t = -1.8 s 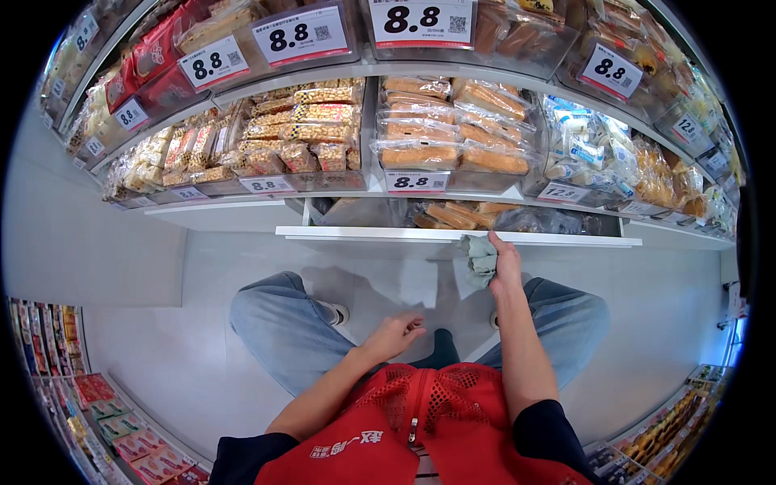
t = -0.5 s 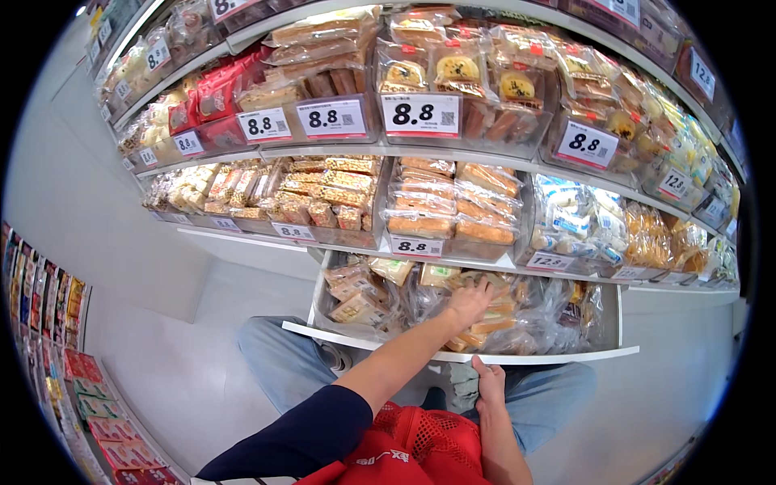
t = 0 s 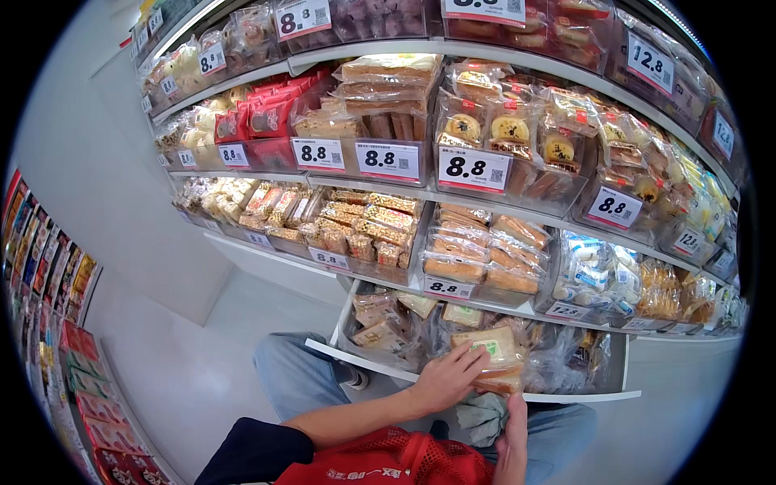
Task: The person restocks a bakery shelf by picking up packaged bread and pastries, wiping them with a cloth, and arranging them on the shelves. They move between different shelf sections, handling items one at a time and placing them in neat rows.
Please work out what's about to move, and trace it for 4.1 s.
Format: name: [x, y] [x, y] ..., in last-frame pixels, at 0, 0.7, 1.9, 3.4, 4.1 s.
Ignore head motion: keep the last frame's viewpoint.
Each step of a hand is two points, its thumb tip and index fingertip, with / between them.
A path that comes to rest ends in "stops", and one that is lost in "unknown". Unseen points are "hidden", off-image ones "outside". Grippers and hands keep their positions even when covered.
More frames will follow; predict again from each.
grey-green cloth: [483, 418] [510, 284] [500, 364] [508, 396] [575, 315]
packaged sliced bread with green label: [491, 353] [463, 244] [450, 231] stops
packaged sliced bread with green label: hidden [500, 342] [496, 336] [478, 344] [538, 260]
large clear plastic bag of pastries: [543, 358] [543, 358] [484, 339] [523, 349] [523, 349]
left hand: [471, 381]/[486, 353] [443, 257]/[435, 229] [431, 346]/[435, 337] [461, 346]/[461, 340] [513, 297]/[494, 250]
right hand: [507, 389]/[497, 380] [500, 230]/[495, 239] [516, 349]/[514, 342] [522, 375]/[520, 370] [560, 262]/[553, 264]

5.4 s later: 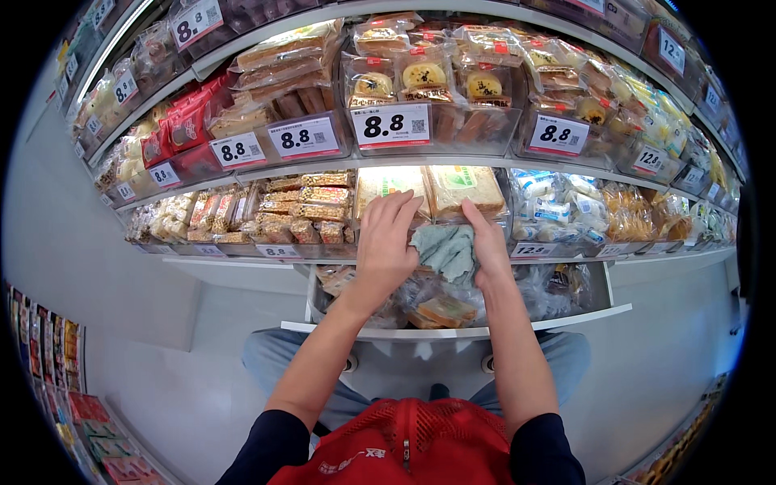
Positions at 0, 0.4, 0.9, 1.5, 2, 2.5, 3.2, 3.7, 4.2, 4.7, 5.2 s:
grey-green cloth: [445, 251] [451, 316] [480, 361] [476, 362] [469, 383] [468, 383] [473, 384] [468, 382] stops
stacked packs of sliced bread: [443, 312] [447, 311] [454, 311] [437, 304] [423, 296] [451, 315] [412, 286] [359, 299] [339, 304] [358, 326] [367, 314]
left hand: [417, 232]/[422, 200] [438, 233]/[450, 201] [449, 321]/[442, 303] [432, 308]/[422, 299] [411, 311]/[407, 292] [439, 308]/[418, 314] [399, 275]/[402, 280] [349, 288]/[349, 274] [328, 291]/[328, 277] [351, 318]/[346, 288] [351, 317]/[339, 305]
right hand: [466, 201]/[456, 205] [462, 285]/[465, 278] [503, 328]/[490, 338] [493, 332]/[484, 337] [469, 349]/[467, 355] [467, 354]/[468, 357] [466, 356]/[471, 358] [463, 359]/[471, 359] [461, 359]/[470, 360] [458, 361]/[466, 359] [456, 358]/[464, 356]

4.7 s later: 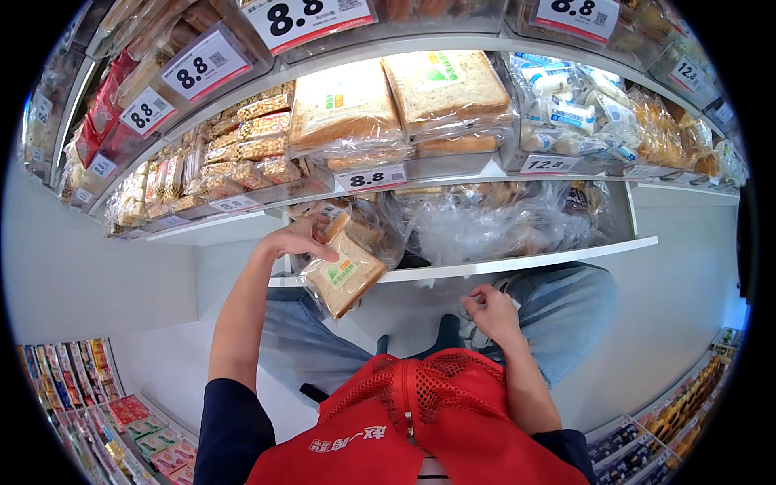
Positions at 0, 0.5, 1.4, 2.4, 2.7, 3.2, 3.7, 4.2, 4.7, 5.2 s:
grey-green cloth: [479, 330] [476, 327] [550, 265] [545, 295] [547, 296] [548, 298] [543, 277] [539, 258] [555, 232] [540, 278]
stacked packs of sliced bread: [342, 272] [348, 256] [341, 254] stops
large clear plastic bag of pastries: [479, 224] [479, 224] [479, 224] [470, 229] [467, 230] [461, 230] [480, 231] [504, 223] [505, 221] [494, 218]
left hand: [335, 261]/[328, 224] [335, 260]/[322, 246] [415, 245]/[420, 228] [439, 188]/[436, 179] [418, 189]/[411, 182] [396, 184]/[397, 178] [555, 270]/[559, 253] [426, 224]/[418, 206] [431, 187]/[442, 189] [499, 202]/[502, 213]
right hand: [464, 300]/[474, 296] [462, 297]/[471, 293] [555, 245]/[557, 248] [556, 263]/[550, 267] [555, 261]/[550, 265] [555, 263]/[550, 270] [536, 248]/[539, 222] [570, 216]/[561, 209] [591, 198]/[584, 186] [520, 251]/[536, 248]

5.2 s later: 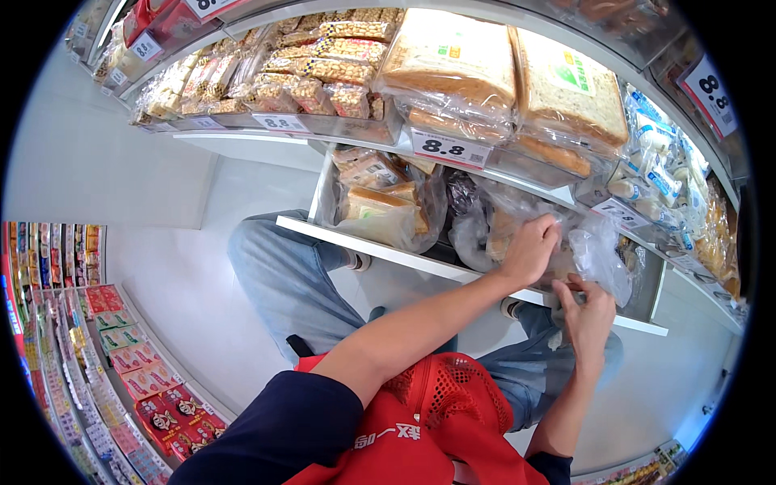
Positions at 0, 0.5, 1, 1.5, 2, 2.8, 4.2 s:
white drawer: [479, 240] [479, 240] [479, 240] [479, 240] [491, 244] [504, 201] hidden
grey-green cloth: [564, 318] [568, 287] [570, 268] [547, 279] [601, 286] [553, 249] [518, 454]
large clear plastic bag of pastries: [546, 240] [565, 243] [575, 254] [565, 249] [562, 252] [584, 237] hidden
left hand: [556, 226]/[553, 238] [570, 271]/[565, 270] [498, 301]/[502, 291] [481, 308]/[498, 281] [443, 304]/[471, 274] [451, 251]/[477, 211] [521, 327]/[530, 330]
right hand: [557, 283]/[571, 286] [538, 236]/[538, 231] [571, 231]/[567, 225] [533, 250]/[535, 239] [617, 282]/[643, 292] [512, 215]/[513, 210] [526, 467]/[527, 463]

